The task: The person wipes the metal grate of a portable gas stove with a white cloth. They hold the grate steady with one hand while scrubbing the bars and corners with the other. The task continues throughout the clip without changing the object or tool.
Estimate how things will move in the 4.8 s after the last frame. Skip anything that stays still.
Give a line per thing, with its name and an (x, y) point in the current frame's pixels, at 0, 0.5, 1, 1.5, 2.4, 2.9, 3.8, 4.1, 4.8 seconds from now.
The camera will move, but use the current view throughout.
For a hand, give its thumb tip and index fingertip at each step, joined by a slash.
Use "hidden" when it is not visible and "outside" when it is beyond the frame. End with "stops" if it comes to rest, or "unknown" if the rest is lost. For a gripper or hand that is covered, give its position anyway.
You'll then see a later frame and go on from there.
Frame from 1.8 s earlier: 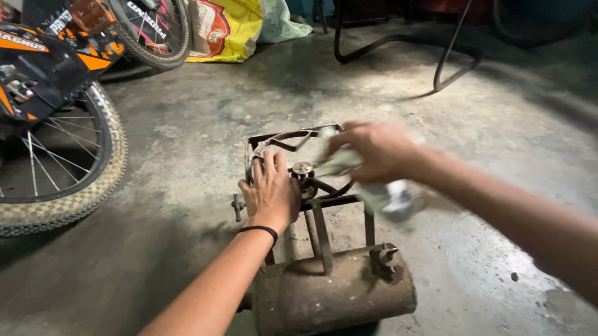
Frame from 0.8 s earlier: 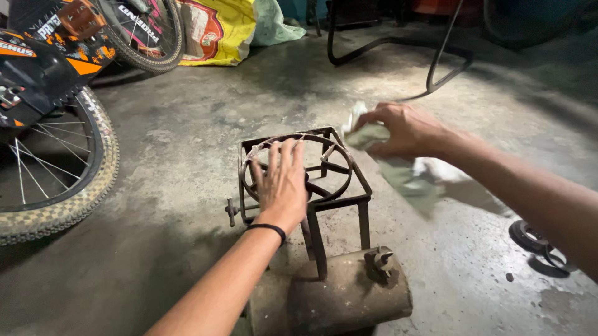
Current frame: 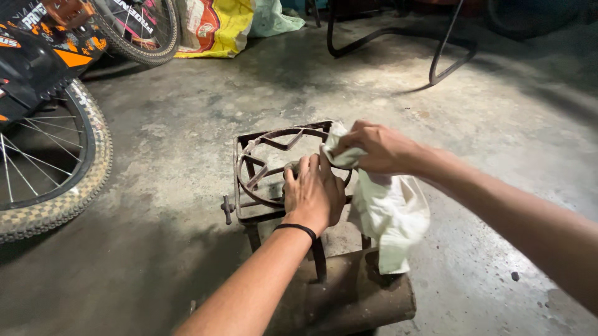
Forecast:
white cloth: (387, 203) (378, 195) (382, 196) (383, 192) (426, 212) (413, 207) (404, 206) (392, 202) (393, 197)
left hand: (338, 179)/(318, 145) (337, 184)/(317, 145) (340, 179)/(320, 147) (323, 164)/(320, 143) (336, 176)/(321, 142) (323, 174)/(321, 146) (321, 173)/(318, 166) (318, 170)/(318, 156) (323, 169)/(321, 167)
right hand: (350, 162)/(336, 154) (356, 164)/(334, 153) (352, 163)/(337, 149) (346, 149)/(334, 139) (367, 145)/(351, 145) (376, 147)/(356, 150) (353, 174)/(342, 167) (350, 153)/(331, 140) (352, 159)/(345, 156)

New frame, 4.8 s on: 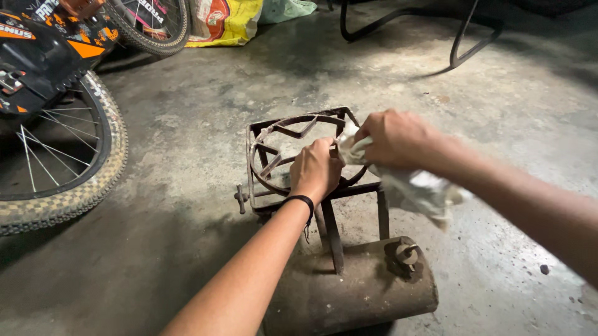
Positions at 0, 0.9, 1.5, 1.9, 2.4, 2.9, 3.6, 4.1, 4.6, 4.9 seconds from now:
white cloth: (409, 185) (403, 201) (397, 187) (394, 195) (386, 194) (376, 191) (382, 195) (379, 197) (384, 187) (375, 193)
left hand: (336, 157)/(334, 155) (331, 161)/(331, 148) (311, 150)/(313, 145) (299, 133)/(310, 142) (285, 118)/(282, 127) (282, 110)/(276, 123) (283, 110)/(274, 124) (284, 110)/(280, 126) (284, 108)/(279, 122) (284, 110)/(284, 125)
right hand: (367, 146)/(359, 144) (364, 136)/(340, 135) (364, 142)/(355, 143) (335, 146)/(322, 145) (332, 147)/(317, 140) (328, 138)/(322, 139) (330, 155)/(329, 151) (330, 161)/(329, 158) (337, 155)/(336, 154) (320, 150)/(321, 156)

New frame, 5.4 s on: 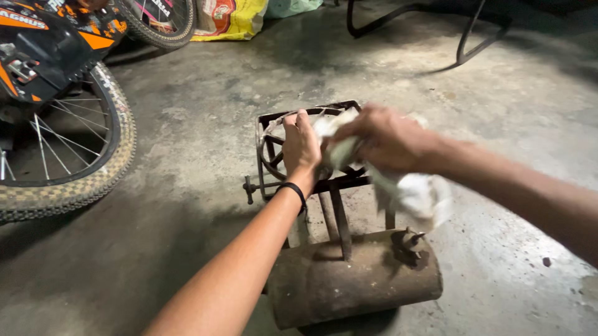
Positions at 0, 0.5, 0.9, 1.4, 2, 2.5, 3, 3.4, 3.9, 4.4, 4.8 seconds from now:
white cloth: (400, 184) (413, 177) (431, 154) (439, 171) (428, 182) (417, 170) (419, 187) (416, 173) (417, 177) (417, 183) (415, 170)
left hand: (301, 106)/(302, 117) (317, 118)/(324, 134) (354, 146)/(348, 127) (339, 161)/(340, 118) (332, 158)/(327, 108) (330, 152)/(330, 103) (329, 155)/(328, 101) (340, 159)/(327, 106) (342, 151)/(328, 97) (339, 159)/(324, 105) (344, 155)/(325, 99)
right hand: (356, 149)/(329, 151) (379, 154)/(349, 161) (396, 123)/(376, 109) (382, 122)/(367, 108) (374, 131)/(348, 115) (368, 120)/(346, 107) (362, 118)/(343, 108) (371, 107)/(367, 110) (374, 116)/(370, 123) (379, 119)/(364, 120) (364, 132)/(354, 130)

